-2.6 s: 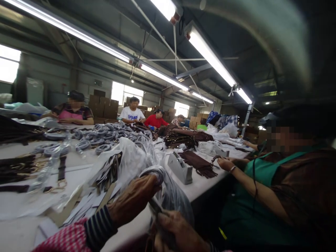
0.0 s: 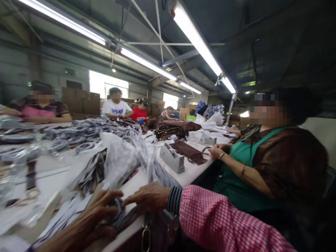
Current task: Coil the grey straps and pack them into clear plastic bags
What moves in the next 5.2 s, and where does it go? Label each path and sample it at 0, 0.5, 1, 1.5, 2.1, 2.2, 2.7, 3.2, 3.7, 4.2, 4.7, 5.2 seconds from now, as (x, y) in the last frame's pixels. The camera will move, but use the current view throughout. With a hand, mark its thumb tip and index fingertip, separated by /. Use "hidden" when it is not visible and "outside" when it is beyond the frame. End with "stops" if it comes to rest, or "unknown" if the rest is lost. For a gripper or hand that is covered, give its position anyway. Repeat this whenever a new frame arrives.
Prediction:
grey strap with metal clasps: (118, 210) (113, 211) (118, 204) (124, 196) (127, 185) (132, 192) (128, 194) (124, 195) (119, 196) (124, 193) (128, 196) (130, 186)
beige and white paper strip: hidden hidden hidden (94, 195) (94, 195) (94, 195) (80, 215) (85, 195) (139, 189) (137, 194) (138, 193) (133, 197)
left hand: (110, 228)/(119, 215) (105, 226)/(119, 214) (111, 217)/(117, 209) (118, 209)/(119, 206) (129, 191)/(120, 199) (132, 200)/(127, 204) (136, 208)/(138, 194) unknown
right hand: (134, 213)/(123, 205) (117, 215)/(116, 210) (127, 203)/(124, 204) (163, 165)/(161, 160) (182, 178)/(180, 180) (174, 174)/(172, 177) (94, 194)/(89, 200) (92, 186)/(92, 189) (156, 194)/(155, 198) (150, 202)/(144, 204) (144, 201)/(137, 201) (141, 202)/(133, 204)

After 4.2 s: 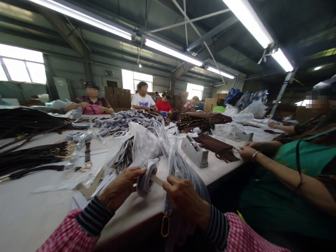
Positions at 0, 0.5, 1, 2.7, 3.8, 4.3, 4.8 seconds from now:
grey strap with metal clasps: (147, 178) (150, 182) (152, 172) (150, 188) (150, 177) (155, 171) (157, 171)
beige and white paper strip: (158, 181) (159, 181) (154, 184) hidden (152, 167) (157, 172) (158, 172)
left hand: (150, 170)/(149, 174) (154, 172)/(150, 178) (154, 180)/(148, 183) unknown
right hand: (171, 191)/(165, 192) (165, 189)/(159, 187) (162, 189)/(155, 190) (153, 184)/(156, 186) (157, 184)/(152, 166) (208, 145)/(209, 149) (206, 148)/(206, 149)

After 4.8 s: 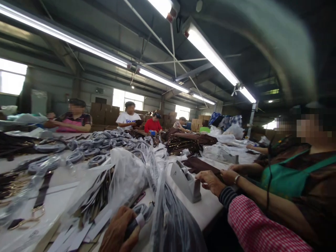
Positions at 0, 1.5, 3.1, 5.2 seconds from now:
grey strap with metal clasps: (139, 216) (128, 219) hidden hidden
beige and white paper strip: (140, 220) (134, 213) hidden hidden
left hand: (139, 225)/(135, 230) (133, 217)/(129, 224) unknown
right hand: (197, 177)/(197, 177) (135, 212)/(143, 223) (97, 244)/outside (274, 224)/(252, 214)

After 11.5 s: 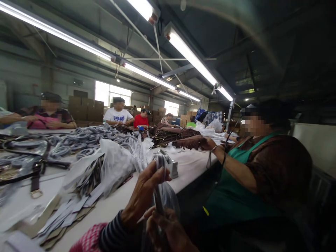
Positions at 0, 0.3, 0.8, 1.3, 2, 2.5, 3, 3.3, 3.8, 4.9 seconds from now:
grey strap with metal clasps: (160, 174) (158, 172) (132, 202) (122, 210) (123, 217) (119, 220) (113, 212) (112, 208) (121, 203) hidden
left hand: (164, 167)/(165, 171) (160, 181)/(160, 186) unknown
right hand: (154, 211)/(147, 218) (157, 204)/(158, 213) (155, 207)/(154, 204) (136, 198)/(139, 197) (130, 208)/(122, 209) (128, 207)/(124, 211) (130, 203)/(123, 205) (126, 206)/(120, 204) (129, 204)/(124, 203) (42, 219)/(44, 221)

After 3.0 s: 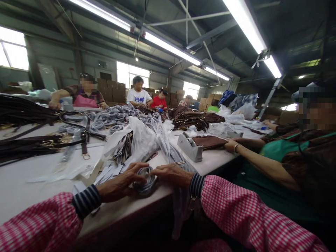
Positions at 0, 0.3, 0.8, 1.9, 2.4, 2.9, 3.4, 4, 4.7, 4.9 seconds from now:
grey strap with metal clasps: (145, 182) (143, 178) (151, 175) hidden hidden hidden (152, 165) (161, 176) (158, 170) (157, 176)
beige and white paper strip: hidden hidden hidden hidden (89, 180) (103, 181) (178, 178) (177, 187) (162, 172) (162, 168)
left hand: (131, 191)/(147, 184) (129, 179)/(143, 182) (148, 182)/(144, 186) unknown
right hand: (159, 177)/(153, 178) (155, 179)/(150, 176) (158, 177)/(153, 176) (94, 176)/(95, 178) (104, 176)/(105, 178) (123, 156)/(119, 157) (179, 184)/(178, 186) (176, 184)/(176, 190) (162, 176)/(161, 177) (163, 175)/(160, 171)

